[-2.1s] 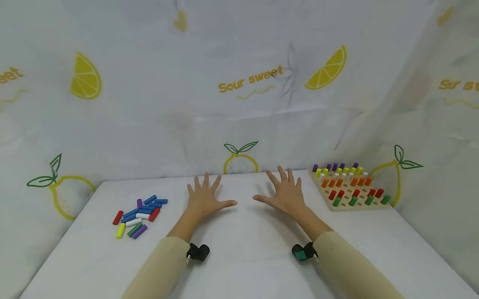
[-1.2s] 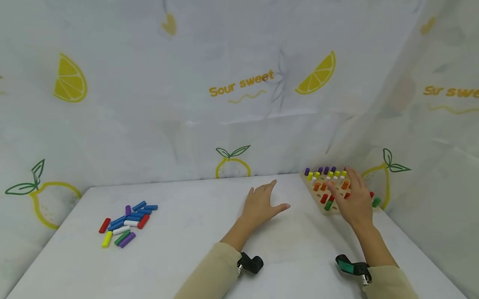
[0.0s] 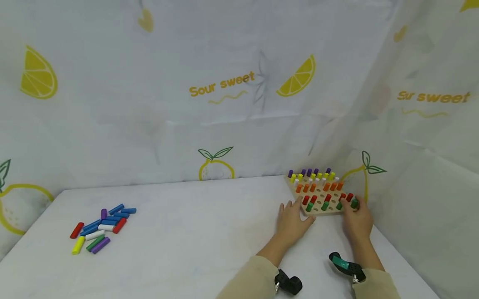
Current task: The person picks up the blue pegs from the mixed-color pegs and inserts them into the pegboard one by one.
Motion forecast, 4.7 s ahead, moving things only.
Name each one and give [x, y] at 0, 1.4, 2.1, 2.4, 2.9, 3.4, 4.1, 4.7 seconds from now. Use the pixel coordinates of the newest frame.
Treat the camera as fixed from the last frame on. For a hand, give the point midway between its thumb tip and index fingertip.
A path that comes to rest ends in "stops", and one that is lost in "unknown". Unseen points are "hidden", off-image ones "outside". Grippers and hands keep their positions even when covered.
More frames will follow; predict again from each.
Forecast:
wooden pegboard with colored pegs: [320, 194] [315, 194] [297, 197] [287, 198] [268, 200] [248, 200] [220, 201] [199, 203]
left hand: [315, 207] [307, 208] [289, 211] [279, 212] [258, 214] [234, 214] [203, 216] [181, 218]
right hand: [359, 198] [346, 200] [328, 201] [319, 202] [298, 205] [278, 209] [249, 209] [229, 211]

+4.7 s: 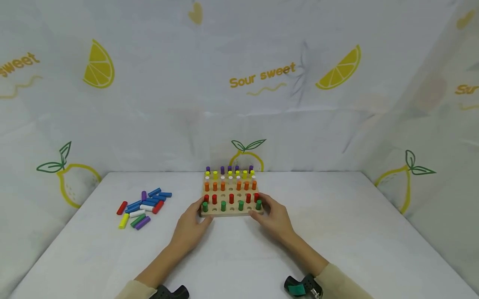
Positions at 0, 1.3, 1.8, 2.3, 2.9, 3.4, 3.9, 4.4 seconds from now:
blue peg: [165, 194] [165, 194] [165, 194] [172, 196] [176, 193] [179, 193] [182, 193] [195, 191]
left hand: [214, 207] [191, 195] [174, 193] [181, 197] [185, 193] [185, 189] [187, 190] [200, 187]

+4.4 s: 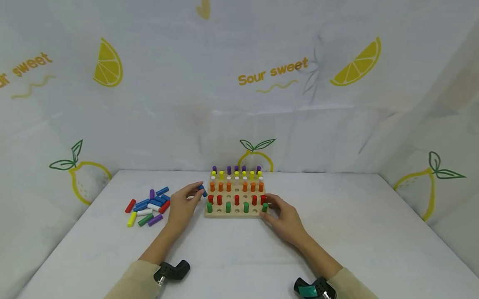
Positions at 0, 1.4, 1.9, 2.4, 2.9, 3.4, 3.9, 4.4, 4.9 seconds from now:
left hand: [208, 187] [215, 190] [214, 190] [217, 191] [213, 192] [184, 185] [175, 189] [175, 191] [176, 187]

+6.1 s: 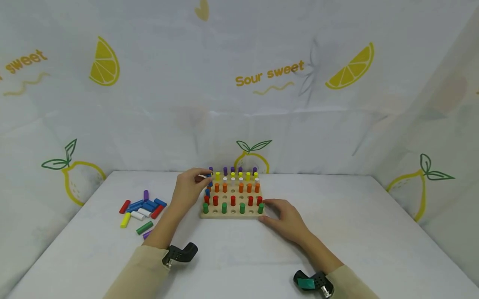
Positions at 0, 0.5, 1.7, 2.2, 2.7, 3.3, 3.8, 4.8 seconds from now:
blue peg: [209, 181] [215, 188] [215, 193] stops
left hand: [217, 176] [221, 184] [224, 189] [223, 190] [224, 193] [217, 191] [194, 193] [174, 204]

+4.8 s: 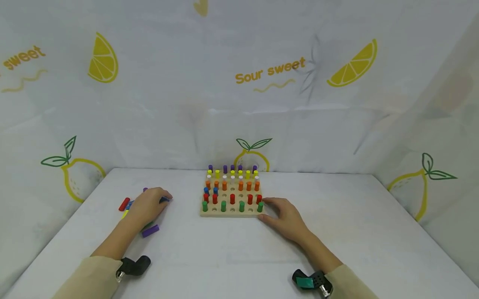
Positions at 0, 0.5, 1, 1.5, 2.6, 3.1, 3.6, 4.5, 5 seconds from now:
blue peg: [165, 199] [172, 189] [190, 190] [207, 182] [223, 188] [224, 191] stops
left hand: [174, 203] [181, 189] [197, 184] [216, 180] [231, 185] [232, 188] [232, 189] stops

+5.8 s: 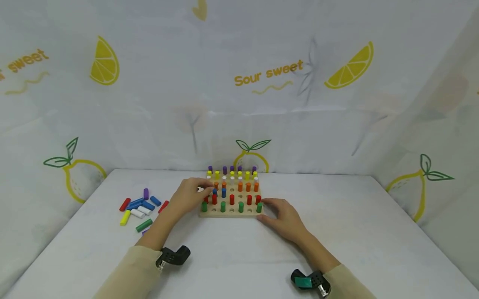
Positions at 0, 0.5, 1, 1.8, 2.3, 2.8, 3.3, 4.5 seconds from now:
blue peg: [155, 201] [155, 201] [155, 201] [157, 201] [160, 198] [165, 194] [187, 186] [229, 179]
left hand: [219, 189] [192, 189] [168, 196] [163, 203] [167, 203] [172, 199] [195, 191] [238, 180]

